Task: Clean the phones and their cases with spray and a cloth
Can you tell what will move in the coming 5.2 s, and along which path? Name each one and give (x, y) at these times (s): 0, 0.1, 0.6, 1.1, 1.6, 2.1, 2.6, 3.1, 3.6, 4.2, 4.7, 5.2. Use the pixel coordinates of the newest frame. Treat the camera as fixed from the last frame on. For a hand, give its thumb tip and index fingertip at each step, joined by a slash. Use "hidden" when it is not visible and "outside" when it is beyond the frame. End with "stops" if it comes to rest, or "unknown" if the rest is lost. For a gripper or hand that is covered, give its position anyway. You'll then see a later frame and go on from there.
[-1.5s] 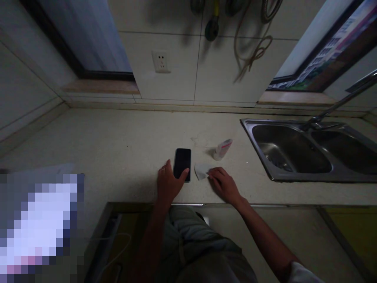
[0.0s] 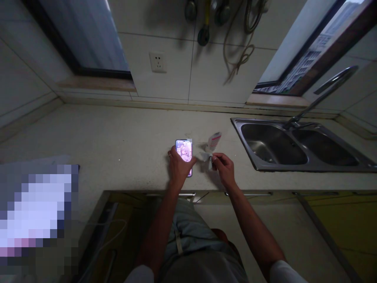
small pale cleaning cloth: (205, 159) (205, 159) (204, 158) (204, 157) (202, 149) (202, 156) (193, 153) (198, 159) (203, 162) (199, 160) (198, 158) hidden
clear spray bottle with pink label: (213, 142) (213, 142) (213, 142) (213, 142) (213, 142) (213, 142) (213, 141) (219, 149) (221, 150) (219, 152) (221, 152) (217, 153)
left hand: (191, 158)/(176, 146) (192, 159)/(176, 147) (193, 159)/(178, 147) (191, 158)/(177, 147) (192, 158)/(177, 147) (198, 149)/(195, 153) (190, 145)/(189, 148) (195, 153)/(193, 148) (218, 158)/(209, 149) (212, 160)/(208, 153) (210, 157)/(208, 153) (204, 158)/(206, 157)
right hand: (213, 157)/(212, 157) (213, 158)/(211, 158) (211, 156)/(210, 156) (211, 156)/(209, 156) (207, 150)/(206, 150) (208, 147)/(205, 147) (210, 146)/(211, 138) (228, 139)/(225, 143) (224, 146)/(221, 145) (225, 150)/(220, 148) (228, 153)/(223, 146) (220, 154)/(218, 148)

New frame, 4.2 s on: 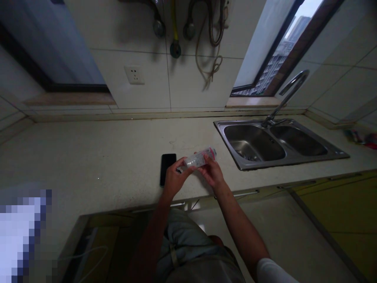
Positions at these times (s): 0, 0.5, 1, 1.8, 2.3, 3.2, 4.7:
clear spray bottle with pink label: (200, 159) (201, 158) (199, 159) (198, 159) (202, 157) (214, 152) (203, 166)
left hand: (193, 168)/(190, 161) (191, 165)/(190, 160) (187, 166)/(189, 164) (185, 165)/(188, 163) (187, 166)/(189, 164) (182, 174)/(182, 163) (183, 164)/(184, 158)
right hand: (205, 156)/(202, 154) (207, 159)/(204, 152) (200, 160)/(200, 154) (198, 161)/(197, 154) (207, 152)/(205, 151) (216, 150)/(218, 146) (197, 173)/(202, 160)

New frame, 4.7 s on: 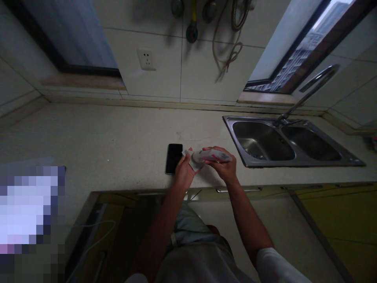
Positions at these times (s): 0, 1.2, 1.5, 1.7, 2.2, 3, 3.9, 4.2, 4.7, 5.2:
small pale cleaning cloth: (192, 161) (190, 161) (188, 161) (190, 161) (191, 161) (191, 163) (193, 166) (183, 164) (173, 169) (164, 155)
clear spray bottle with pink label: (211, 156) (208, 151) (210, 152) (210, 152) (215, 150) (218, 149) (214, 149) (209, 152) (216, 137) (216, 138)
left hand: (190, 153)/(191, 149) (186, 155)/(184, 157) (185, 153)/(184, 157) (188, 154)/(187, 157) (186, 155)/(185, 157) (186, 155)/(186, 155) (189, 157)/(188, 156) (179, 157)/(179, 157) (174, 160)/(173, 161) (171, 154)/(169, 152)
right hand: (204, 163)/(210, 151) (204, 155)/(206, 147) (204, 156)/(206, 149) (204, 157)/(206, 149) (215, 152)/(214, 147) (218, 150)/(219, 145) (216, 146)/(213, 145) (211, 142)/(202, 148) (211, 139)/(216, 132) (215, 140)/(223, 134)

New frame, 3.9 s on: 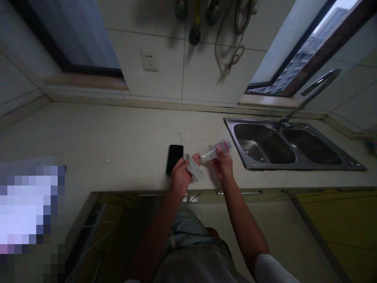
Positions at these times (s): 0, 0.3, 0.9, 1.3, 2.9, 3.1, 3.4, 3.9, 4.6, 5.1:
white smartphone with black screen: (174, 158) (174, 158) (174, 158) (174, 158) (180, 158) (180, 157) (182, 151) (181, 153) (174, 160) (179, 159)
teal phone case: hidden hidden hidden hidden (182, 158) (182, 157) (184, 150) (181, 152) (177, 154) (191, 148)
small pale cleaning cloth: (194, 167) (184, 165) (173, 170) (165, 156) hidden hidden hidden hidden (172, 173) (166, 181)
clear spray bottle with pink label: (215, 151) (210, 154) (218, 139) stops
left hand: (190, 158)/(189, 158) (180, 158)/(180, 158) (174, 161)/(174, 163) (172, 155)/(170, 153) (179, 153)/(177, 158) unknown
right hand: (217, 148)/(214, 147) (212, 144)/(203, 150) (212, 140)/(217, 134) (216, 142)/(224, 136) (191, 173)/(188, 167) (191, 174)/(187, 168) (191, 166)/(189, 160) (190, 167)/(186, 162) (184, 166)/(182, 163) (201, 150)/(198, 145)

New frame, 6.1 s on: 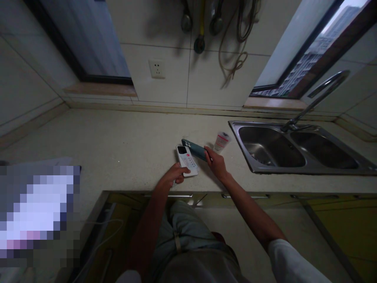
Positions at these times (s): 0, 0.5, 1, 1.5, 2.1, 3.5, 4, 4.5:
white smartphone with black screen: (187, 160) (178, 161) stops
small pale cleaning cloth: (173, 183) hidden hidden hidden hidden (171, 163) (171, 165) (165, 169)
small white printed card: (190, 163) (199, 169) (195, 168) (193, 171) (197, 189) hidden hidden (207, 183)
left hand: (190, 172)/(188, 166) (184, 169)/(181, 168) (180, 167)/(170, 160) (186, 166)/(180, 157) (197, 188)/(197, 174) (172, 164)/(171, 159) (170, 165)/(170, 160) (206, 196)/(206, 184)
right hand: (205, 153)/(202, 148) (202, 156)/(201, 152) (195, 177)/(195, 169) (192, 185)/(191, 172) (195, 194)/(191, 180) (205, 193)/(198, 187) (212, 198)/(203, 195) (214, 188)/(207, 183)

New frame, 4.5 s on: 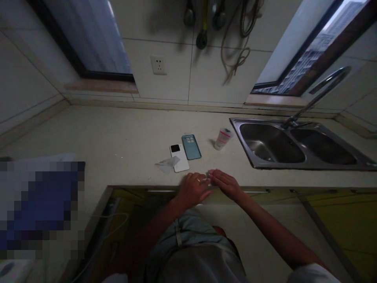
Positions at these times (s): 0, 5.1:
left hand: (208, 190)/(208, 179) (191, 194)/(190, 197)

